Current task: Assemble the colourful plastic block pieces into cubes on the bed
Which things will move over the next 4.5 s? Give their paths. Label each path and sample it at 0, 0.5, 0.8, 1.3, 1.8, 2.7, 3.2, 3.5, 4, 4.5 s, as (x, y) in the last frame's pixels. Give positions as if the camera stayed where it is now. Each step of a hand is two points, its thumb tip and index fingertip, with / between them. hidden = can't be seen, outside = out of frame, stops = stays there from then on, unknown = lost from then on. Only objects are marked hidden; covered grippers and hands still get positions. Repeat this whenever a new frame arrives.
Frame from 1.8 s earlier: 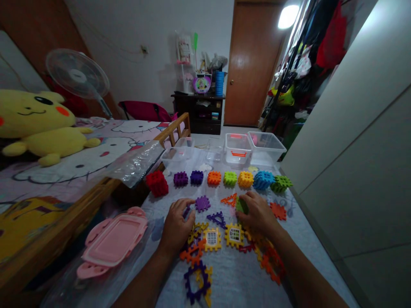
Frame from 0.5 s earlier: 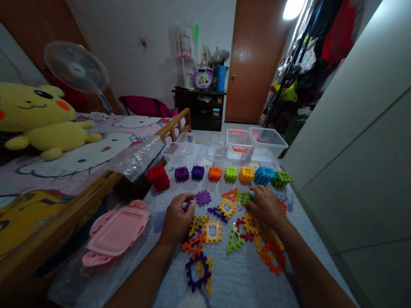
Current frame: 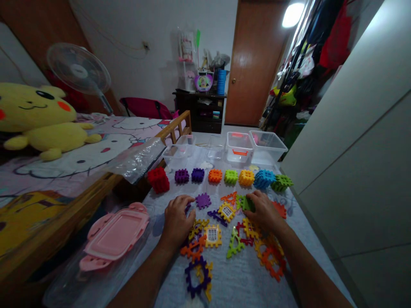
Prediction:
green solid square piece: (247, 203) (283, 182) (288, 177) (283, 178) stops
orange square frame piece: (273, 261) (273, 261) (273, 261) (273, 261) (273, 261) (273, 261) (273, 261) (271, 260) (245, 231) (237, 225)
dark indigo square frame piece: (197, 276) (197, 276) (197, 276) (197, 276) (197, 276) (197, 276) (197, 276) (197, 276) (200, 273) (192, 254)
orange triangle piece: (194, 248) (194, 248) (194, 248) (194, 248) (194, 248) (194, 248) (194, 248) (194, 248) (199, 248) (196, 231)
red square frame piece: (245, 234) (245, 234) (245, 234) (245, 234) (245, 234) (245, 234) (245, 234) (245, 234) (235, 220) (231, 225)
yellow lattice square piece: (251, 228) (251, 228) (251, 228) (251, 228) (251, 228) (251, 228) (251, 228) (251, 228) (244, 214) hidden
yellow square frame piece: (262, 247) (262, 247) (262, 247) (262, 247) (262, 247) (262, 247) (262, 247) (260, 246) (253, 242) (253, 240)
yellow triangle piece: (206, 281) (206, 281) (206, 281) (206, 281) (206, 281) (206, 281) (206, 281) (206, 281) (206, 281) (198, 264)
yellow triangle piece: (198, 227) (198, 227) (198, 227) (198, 227) (198, 227) (198, 227) (198, 227) (198, 227) (199, 222) (199, 217)
left hand: (192, 209)/(195, 202) (194, 212)/(196, 202) (194, 211)/(196, 202) (194, 210)/(195, 202) (193, 210)/(194, 201) (191, 207)/(192, 200) (187, 210)/(193, 201) (186, 209)/(192, 201) (206, 295)/(210, 226) (190, 270)/(200, 238)
right hand: (246, 210)/(245, 201) (281, 189)/(278, 177) (290, 183)/(286, 173) (286, 186)/(278, 174) (290, 186)/(289, 175) (276, 209)/(275, 203) (275, 249)/(266, 243) (271, 249)/(267, 254) (244, 223)/(245, 226) (235, 235)/(233, 223)

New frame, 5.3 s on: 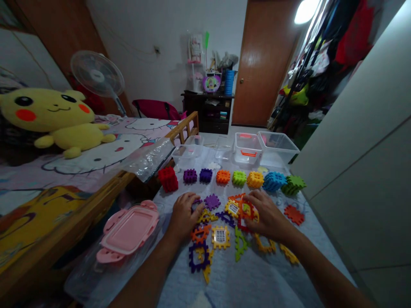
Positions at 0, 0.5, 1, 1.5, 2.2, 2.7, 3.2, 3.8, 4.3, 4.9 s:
orange square frame piece: (247, 210) (230, 178) (222, 174) stops
yellow square with white window: (233, 208) (233, 208) (233, 208) (230, 210) (233, 208) (233, 208) (233, 208) (230, 207) (228, 209) (248, 206)
yellow square with white window: (220, 237) (220, 237) (220, 237) (220, 237) (218, 238) (290, 249) stops
yellow lattice square piece: hidden (253, 218) (253, 218) (253, 218) (253, 218) (255, 215) (251, 215) (234, 207) (230, 210) (249, 208)
left hand: (202, 204)/(202, 200) (197, 200)/(198, 196) (194, 202)/(197, 194) (192, 204)/(197, 195) (192, 204)/(198, 195) (194, 205)/(199, 196) stops
right hand: (247, 218)/(242, 204) (228, 185)/(229, 175) (220, 180)/(223, 174) (225, 220)/(220, 211) (227, 246)/(218, 232) (259, 219)/(255, 210) (251, 221)/(253, 215) (229, 213)/(233, 206) (229, 215)/(231, 207) (249, 214)/(249, 203)

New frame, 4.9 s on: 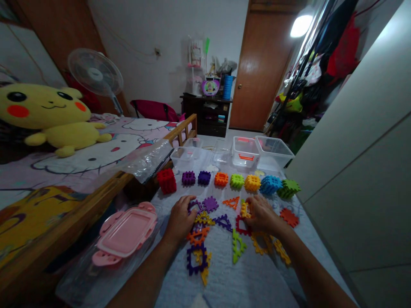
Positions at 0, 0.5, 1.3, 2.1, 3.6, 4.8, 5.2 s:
yellow square with white window: (245, 209) (245, 209) (253, 177) (257, 177) stops
purple square frame piece: (195, 207) (195, 207) (196, 208) (195, 207) (195, 210) (206, 204) (210, 203)
yellow lattice square piece: (247, 210) (246, 211) (253, 179) hidden hidden hidden hidden
left hand: (195, 208)/(197, 198) (193, 206)/(195, 196) (190, 203)/(192, 194) (192, 206)/(195, 197) (198, 216)/(199, 201) (213, 209)/(211, 192) (215, 211)/(212, 191)
right hand: (247, 216)/(246, 206) (245, 216)/(246, 208) (253, 182)/(252, 173) (257, 197)/(254, 183) (241, 216)/(238, 215) stops

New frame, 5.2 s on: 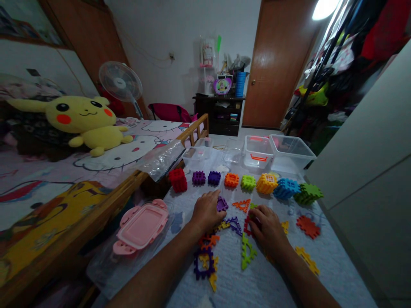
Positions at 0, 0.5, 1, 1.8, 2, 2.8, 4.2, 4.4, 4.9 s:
purple solid square piece: (221, 204) (223, 203) (203, 171) (198, 174) stops
purple square frame piece: (218, 204) (220, 202) (201, 170) (198, 174) stops
dark indigo square frame piece: (204, 264) (204, 264) (204, 264) (204, 264) (204, 264) (207, 245) (209, 240) stops
purple lattice square piece: (205, 228) (205, 228) (205, 228) (205, 228) (205, 228) (209, 219) (216, 214) (212, 210) (211, 210)
orange triangle piece: (209, 241) (209, 241) (209, 241) (209, 241) (209, 241) (214, 228) (230, 228) (228, 228) (234, 216)
dark indigo triangle piece: (234, 225) (234, 225) (234, 225) (234, 225) (234, 225) (234, 225) hidden (242, 233) (243, 233)
yellow triangle piece: (213, 273) (213, 273) (213, 273) (213, 273) (213, 273) (209, 262) (209, 256) stops
yellow triangle piece: (222, 225) (222, 225) (222, 225) (222, 225) (222, 225) (220, 217) (231, 219) (231, 219) (235, 212)
left hand: (224, 212)/(221, 192) (220, 209)/(220, 201) (201, 177)/(203, 169) (199, 173)/(201, 162) (206, 170)/(210, 160) (199, 257)/(205, 224) (214, 213)/(218, 207) (208, 206)/(210, 199) (207, 260)/(212, 233)
right hand: (251, 220)/(248, 217) (251, 219)/(247, 217) (251, 219)/(247, 217) (251, 219)/(247, 217) (252, 220)/(247, 217) (252, 222)/(247, 219) (242, 226)/(237, 225) (235, 232)/(232, 224) (243, 223)/(243, 227)

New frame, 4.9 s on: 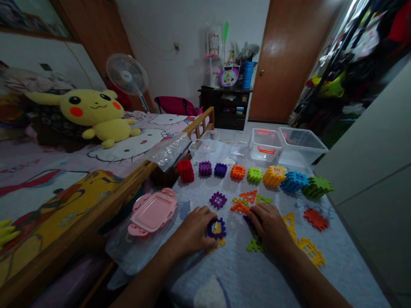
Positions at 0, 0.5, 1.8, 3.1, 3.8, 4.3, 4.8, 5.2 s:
dark indigo square frame piece: (216, 228) (216, 227) (221, 167) stops
purple lattice square piece: (218, 200) (218, 200) (218, 200) (215, 195) (215, 197) (207, 163) stops
left hand: (214, 245)/(219, 221) (214, 238)/(216, 222) (218, 171)/(223, 163) (213, 190)/(217, 192) (213, 204)/(215, 197) (206, 167)/(207, 160) (204, 170)/(206, 163) (223, 210)/(221, 202)
right hand: (249, 213)/(249, 217) (253, 212)/(251, 210) (255, 213)/(251, 211) (255, 213)/(251, 212) (254, 213)/(250, 212) (254, 213)/(250, 212) (253, 213)/(250, 214) (260, 209)/(256, 208)

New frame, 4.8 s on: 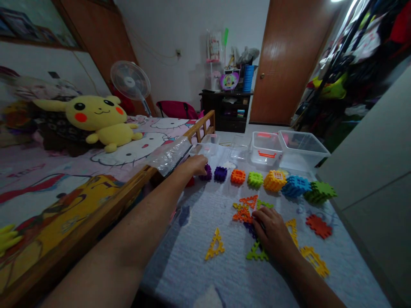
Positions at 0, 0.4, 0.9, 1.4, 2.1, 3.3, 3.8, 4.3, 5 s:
orange triangle piece: (243, 216) (243, 216) (242, 216) (235, 230) stops
yellow square frame piece: hidden hidden hidden hidden (285, 249) (256, 222) (251, 218) (249, 216) (245, 211)
yellow triangle piece: (215, 246) (215, 246) (220, 228) (227, 203) (228, 204) (229, 205) (234, 205) (235, 207) (242, 209)
yellow triangle piece: (292, 229) (292, 229) (292, 229) (292, 229) (292, 229) (261, 222) (254, 219) (253, 216) (248, 212)
left hand: (204, 174)/(206, 168) (222, 216)/(221, 208) (217, 238)/(227, 218) (226, 209)/(230, 198) (227, 208)/(229, 195) (231, 209)/(232, 198) (234, 209)/(234, 199) (234, 212)/(235, 198) (242, 217)/(245, 201)
right hand: (254, 219)/(251, 220) (261, 215)/(256, 214) (250, 221)/(246, 215) (249, 224)/(245, 224) (291, 227)/(289, 222) (260, 225)/(261, 216) (263, 226)/(254, 217) (256, 222)/(250, 207) (247, 218)/(246, 203)

